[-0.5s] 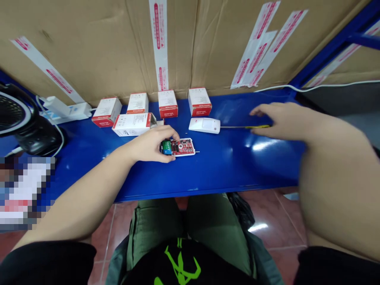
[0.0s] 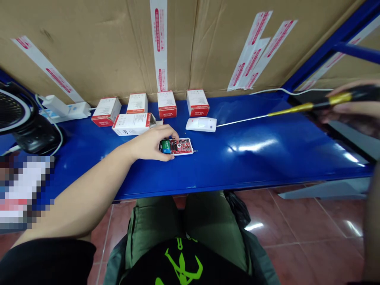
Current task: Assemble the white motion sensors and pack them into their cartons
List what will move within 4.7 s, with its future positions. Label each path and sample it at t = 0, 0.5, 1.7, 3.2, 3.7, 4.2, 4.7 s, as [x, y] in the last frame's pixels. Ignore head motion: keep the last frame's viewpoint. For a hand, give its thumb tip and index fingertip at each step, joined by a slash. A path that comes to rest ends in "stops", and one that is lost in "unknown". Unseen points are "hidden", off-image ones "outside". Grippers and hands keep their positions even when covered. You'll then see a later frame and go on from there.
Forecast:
long black and yellow screwdriver: [303, 108] hidden [187, 94] [192, 98] [194, 101] [205, 78] [217, 49]
left hand: [173, 156]/[177, 143] [178, 158]/[185, 144] [178, 156]/[184, 147] [178, 155]/[184, 147] [177, 156]/[183, 148] [178, 156]/[183, 149] [177, 157]/[185, 139]

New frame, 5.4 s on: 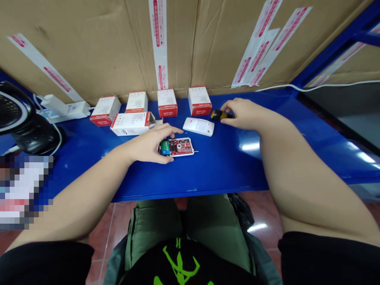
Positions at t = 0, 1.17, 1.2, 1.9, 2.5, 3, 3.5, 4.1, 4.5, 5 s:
motion sensor body with red circuit board: [176, 147] [177, 149] [177, 149] [177, 147] [177, 140] [179, 132] [180, 128] [179, 126] [178, 126] [168, 127]
white sensor front cover: [198, 127] [177, 145] [177, 145] [177, 144] [177, 136] [179, 128] [180, 125] [179, 123] [178, 124] [168, 125]
long black and yellow screwdriver: [224, 116] [249, 118] stops
left hand: [171, 159]/[182, 134] [168, 158]/[176, 131] [167, 158]/[176, 133] [168, 156]/[174, 140] [174, 151]/[172, 134] [175, 141]/[169, 127] [176, 146]/[168, 126] [171, 124]/[172, 121] [173, 132]/[167, 117] [174, 120]/[161, 116]
right hand: [217, 123]/[219, 117] [183, 156]/[181, 143] [183, 156]/[180, 143] [183, 153]/[177, 143] [180, 152]/[176, 129] [180, 142]/[183, 119] [183, 135]/[182, 115] [183, 141]/[178, 115] [185, 133]/[180, 113] [176, 144]/[178, 126]

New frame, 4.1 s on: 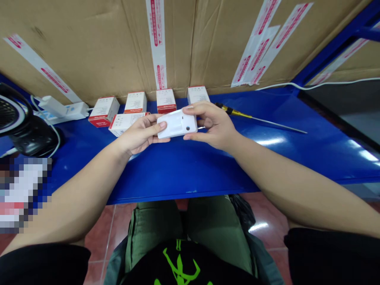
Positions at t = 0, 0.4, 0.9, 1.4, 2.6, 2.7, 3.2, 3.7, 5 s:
motion sensor body with red circuit board: [178, 126] [176, 126] [166, 127] [163, 136] [171, 137] [171, 137] [171, 135] stops
white sensor front cover: [178, 123] [176, 124] [166, 126] [163, 135] [171, 136] [171, 136] [171, 135] stops
left hand: [170, 124]/[171, 121] [171, 133]/[165, 117] [173, 120]/[159, 117] [174, 131]/[169, 125] [178, 149]/[183, 121] [178, 148]/[183, 121] [177, 146]/[182, 120] [178, 144]/[181, 118] [176, 141]/[179, 116]
right hand: [182, 142]/[177, 115] [184, 134]/[179, 113] [175, 145]/[176, 126] [185, 133]/[183, 136] [183, 134]/[184, 135] [182, 134]/[184, 135] [183, 131]/[183, 134] [184, 129]/[181, 132] [185, 127]/[185, 130]

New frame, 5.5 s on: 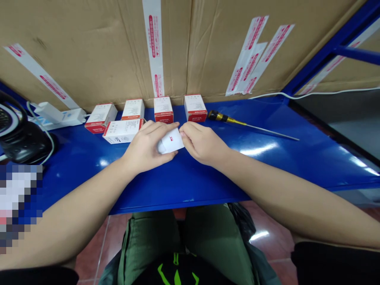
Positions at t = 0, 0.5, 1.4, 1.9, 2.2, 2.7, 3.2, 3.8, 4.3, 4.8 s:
motion sensor body with red circuit board: [170, 142] [170, 151] [165, 158] [165, 155] [166, 151] [167, 149] [168, 146] [170, 144] stops
white sensor front cover: [170, 142] [170, 151] [165, 156] [165, 154] [166, 150] [167, 148] [168, 145] [170, 143] stops
tiny metal screw: [184, 143] [189, 153] [189, 153] [188, 152] [181, 146] [178, 144] [177, 140] [178, 137] [178, 137] hidden
left hand: [175, 150]/[179, 125] [172, 159]/[182, 139] [168, 163]/[174, 157] [166, 163]/[177, 145] [169, 161]/[176, 142] [174, 159]/[176, 139] [178, 158]/[176, 136] [177, 152]/[177, 135] stops
right hand: [180, 135]/[180, 141] [225, 116]/[227, 109] [220, 127]/[219, 126] [190, 151]/[188, 157] [182, 147]/[183, 150] [179, 148]/[180, 147] [178, 143]/[180, 143] [176, 143]/[181, 142] [180, 138]/[181, 142] [180, 137]/[182, 145]

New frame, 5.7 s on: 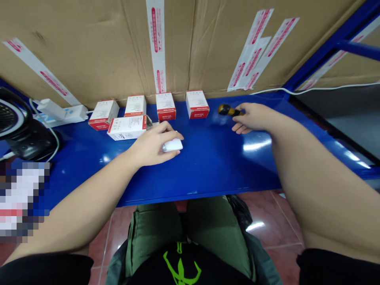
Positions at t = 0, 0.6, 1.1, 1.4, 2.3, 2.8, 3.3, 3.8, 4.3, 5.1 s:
motion sensor body with red circuit board: [172, 146] [170, 147] [169, 146] [169, 148] [170, 148] [170, 148] [169, 148] [169, 148] [169, 150] [161, 150]
white sensor front cover: [172, 145] [170, 145] [169, 146] [169, 147] [170, 148] [170, 147] [169, 147] [169, 147] [170, 149] [161, 147]
long black and yellow screwdriver: [239, 112] [238, 127] [238, 141] [237, 151] [237, 152] [236, 145] [234, 142] [234, 144] [234, 144] [236, 138]
left hand: [178, 150]/[183, 139] [173, 154]/[180, 135] [178, 155]/[183, 137] [178, 153]/[182, 146] [179, 154]/[182, 148] [178, 154]/[182, 147] [178, 154]/[181, 147] [178, 155]/[181, 148] [177, 156]/[181, 149] [159, 129]/[167, 126]

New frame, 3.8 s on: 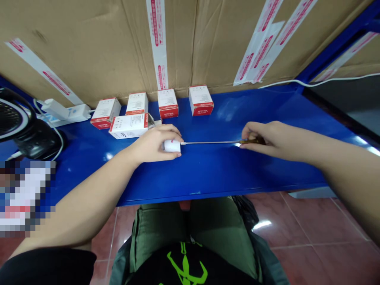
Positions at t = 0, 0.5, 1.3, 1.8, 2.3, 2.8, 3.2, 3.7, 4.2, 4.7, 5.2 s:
motion sensor body with red circuit board: [171, 146] [171, 148] [163, 148] [163, 148] [187, 140] [195, 140] [197, 142] [192, 140] [186, 131] hidden hidden
white sensor front cover: [171, 146] [171, 148] [163, 146] [163, 146] [187, 139] [195, 139] [197, 141] [192, 138] [186, 130] hidden hidden
long black and yellow screwdriver: [240, 142] [241, 142] [242, 136] [302, 164] stops
red and white carton with flap: [129, 126] [129, 126] [129, 126] [128, 127] [132, 129] [146, 142] [149, 144] [150, 147] [158, 137] [164, 130] [167, 129]
left hand: [180, 154]/[183, 146] [179, 155]/[184, 148] [160, 127]/[168, 124] [147, 123]/[154, 126] [151, 135]/[155, 118] [160, 147]/[166, 130] [165, 155]/[166, 131] [156, 162]/[163, 134] [171, 151]/[171, 123] [183, 147]/[174, 112] [175, 144]/[171, 115]
right hand: [235, 147]/[240, 145] [233, 147]/[249, 150] [236, 138]/[236, 138] [172, 160]/[167, 142] [191, 138]/[181, 118] [182, 118]/[193, 122] [182, 134]/[176, 119] [189, 150]/[182, 126] [185, 144]/[190, 119] [175, 144]/[176, 131] [185, 140]/[188, 116]

